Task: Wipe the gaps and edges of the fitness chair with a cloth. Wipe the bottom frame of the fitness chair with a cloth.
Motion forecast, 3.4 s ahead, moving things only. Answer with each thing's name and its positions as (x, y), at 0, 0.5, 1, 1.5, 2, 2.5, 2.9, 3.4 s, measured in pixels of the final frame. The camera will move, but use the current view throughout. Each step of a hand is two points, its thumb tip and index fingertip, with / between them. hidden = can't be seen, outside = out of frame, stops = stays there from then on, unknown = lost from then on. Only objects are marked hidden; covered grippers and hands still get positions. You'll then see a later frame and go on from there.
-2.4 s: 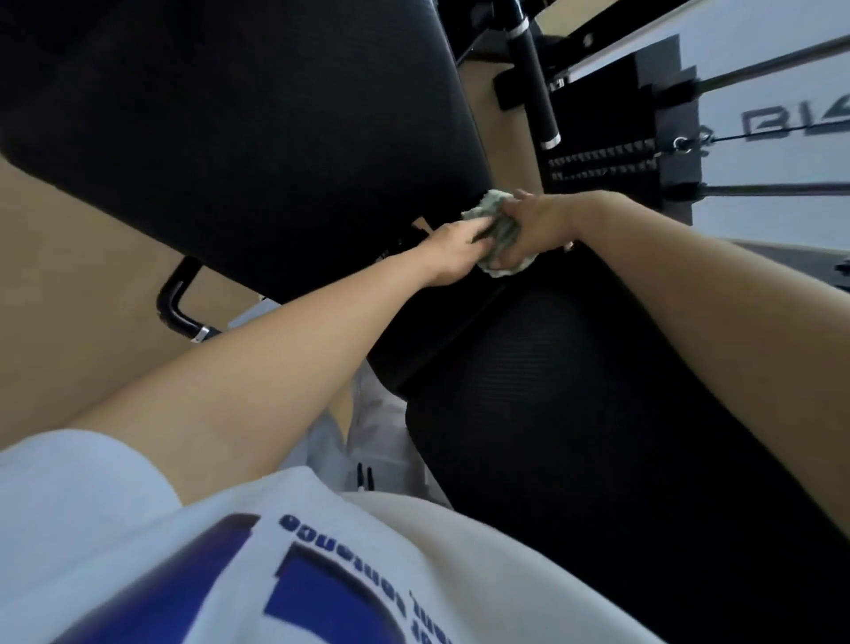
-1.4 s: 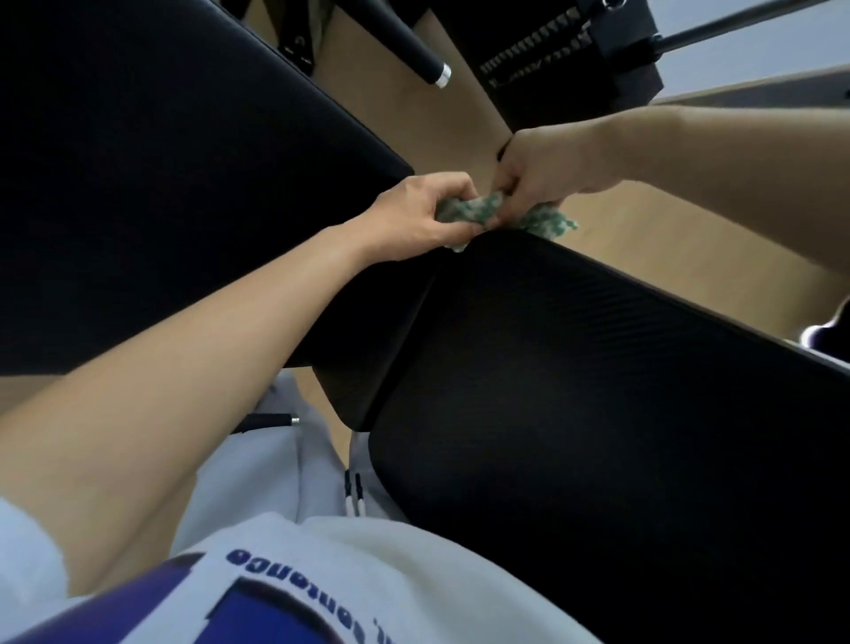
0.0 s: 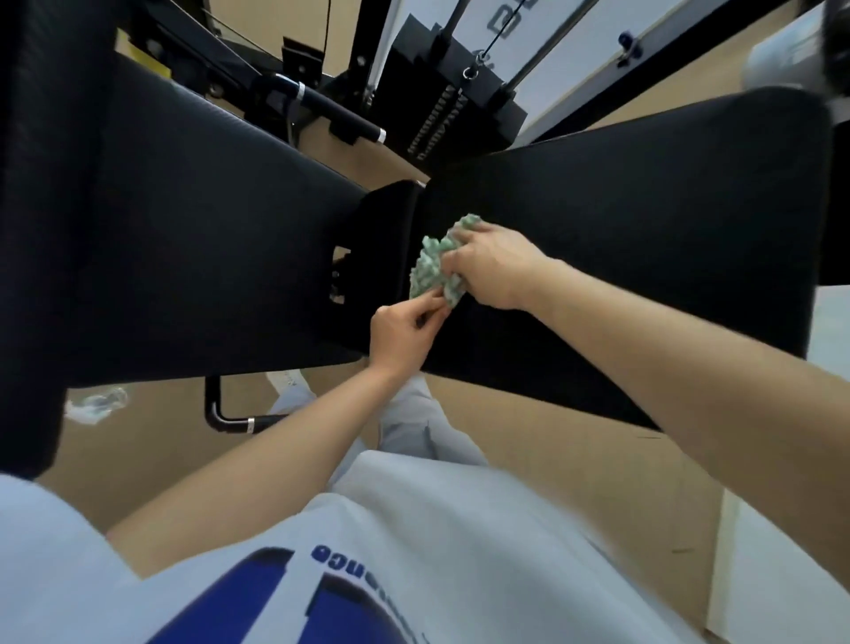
green and white striped cloth: (436, 263) (400, 417) (437, 379) (556, 410) (811, 454) (762, 287) (836, 222) (830, 152)
left hand: (447, 308)/(445, 300) (403, 394)/(407, 397) (407, 373)/(404, 364) (539, 384)/(554, 388) (806, 441)/(815, 446) (786, 325)/(745, 254) (844, 290)/(777, 243) (840, 265)/(830, 194)
right hand: (464, 276)/(449, 266) (421, 418)/(421, 408) (455, 378)/(466, 377) (583, 400)/(605, 411) (838, 462)/outside (822, 281)/(819, 220) (838, 239)/(843, 226) (836, 202)/(831, 93)

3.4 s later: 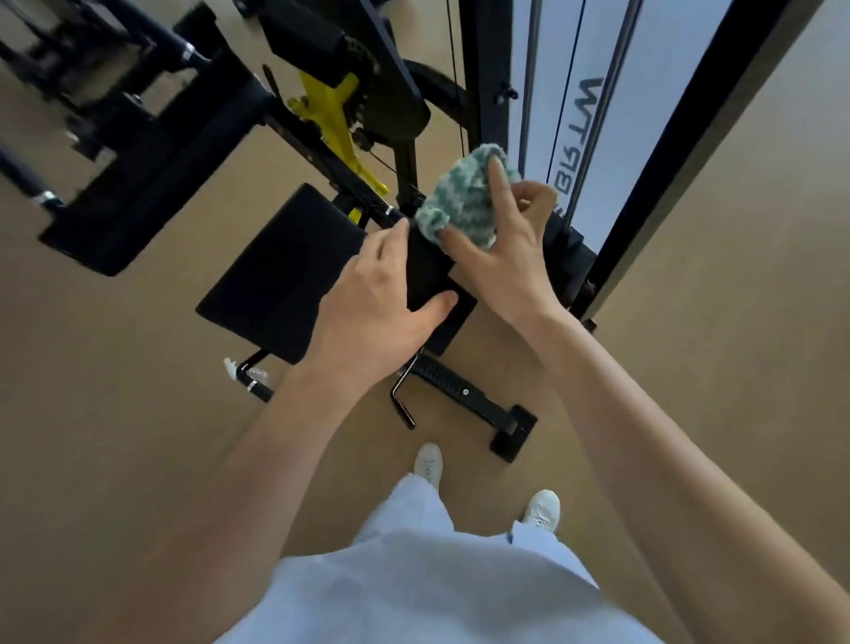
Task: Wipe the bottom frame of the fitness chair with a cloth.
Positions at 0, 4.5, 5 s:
green and white striped cloth: (466, 199) (412, 295) (434, 277)
left hand: (455, 287)/(407, 212) (423, 302)/(399, 325) (442, 297)/(408, 329)
right hand: (441, 228)/(486, 163) (423, 273)/(412, 285) (449, 234)/(428, 270)

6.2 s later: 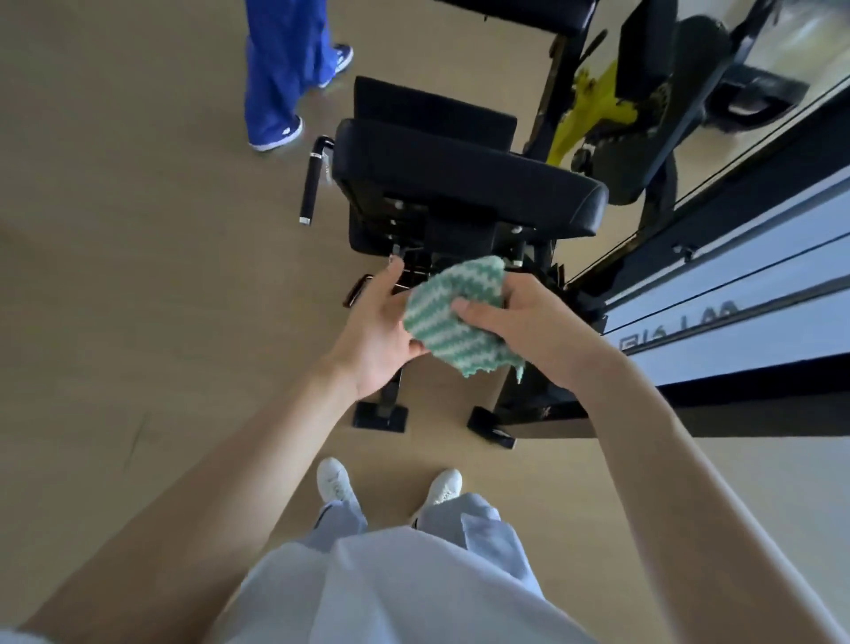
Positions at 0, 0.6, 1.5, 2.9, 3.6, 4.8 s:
green and white striped cloth: (460, 315) (385, 204) (480, 240) (328, 281) (358, 207) (336, 250)
left hand: (405, 270)/(458, 286) (391, 203)/(383, 182) (454, 219)/(460, 217) (314, 237)/(308, 243) (342, 145)/(369, 153) (336, 159)/(348, 171)
right hand: (452, 304)/(447, 305) (511, 201)/(535, 152) (577, 197)/(577, 170) (349, 286)/(346, 281) (359, 207)/(378, 195) (343, 254)/(342, 243)

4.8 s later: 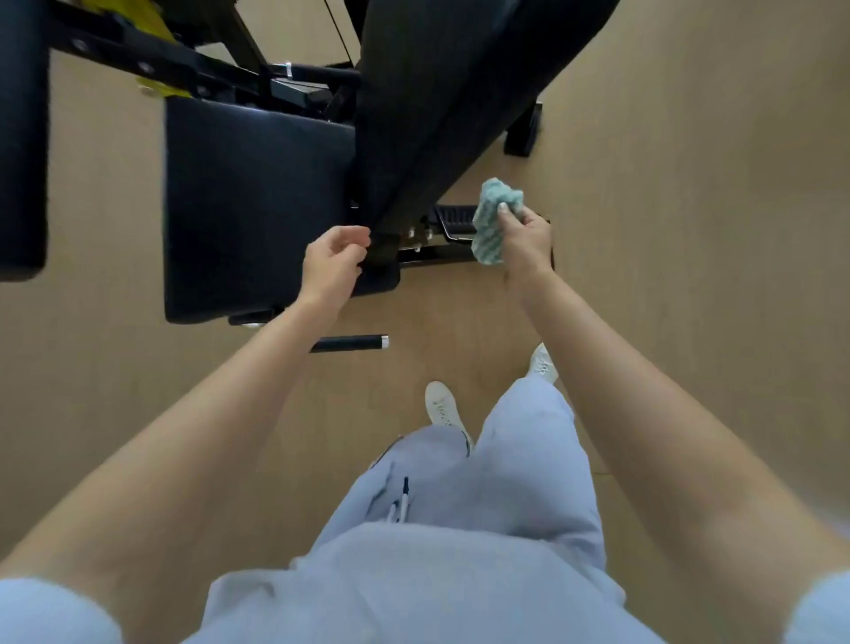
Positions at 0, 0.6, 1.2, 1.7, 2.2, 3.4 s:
green and white striped cloth: (493, 220) (399, 255) (494, 182) (455, 192) outside (332, 349)
left hand: (360, 255)/(372, 235) (370, 279)/(368, 237) (395, 230)/(385, 162) (405, 238)/(403, 164) (415, 226)/(410, 165) (312, 348)/(309, 349)
right hand: (496, 211)/(485, 212) (411, 243)/(392, 244) (525, 180)/(489, 165) (506, 143)/(454, 138) outside (358, 348)/(358, 328)

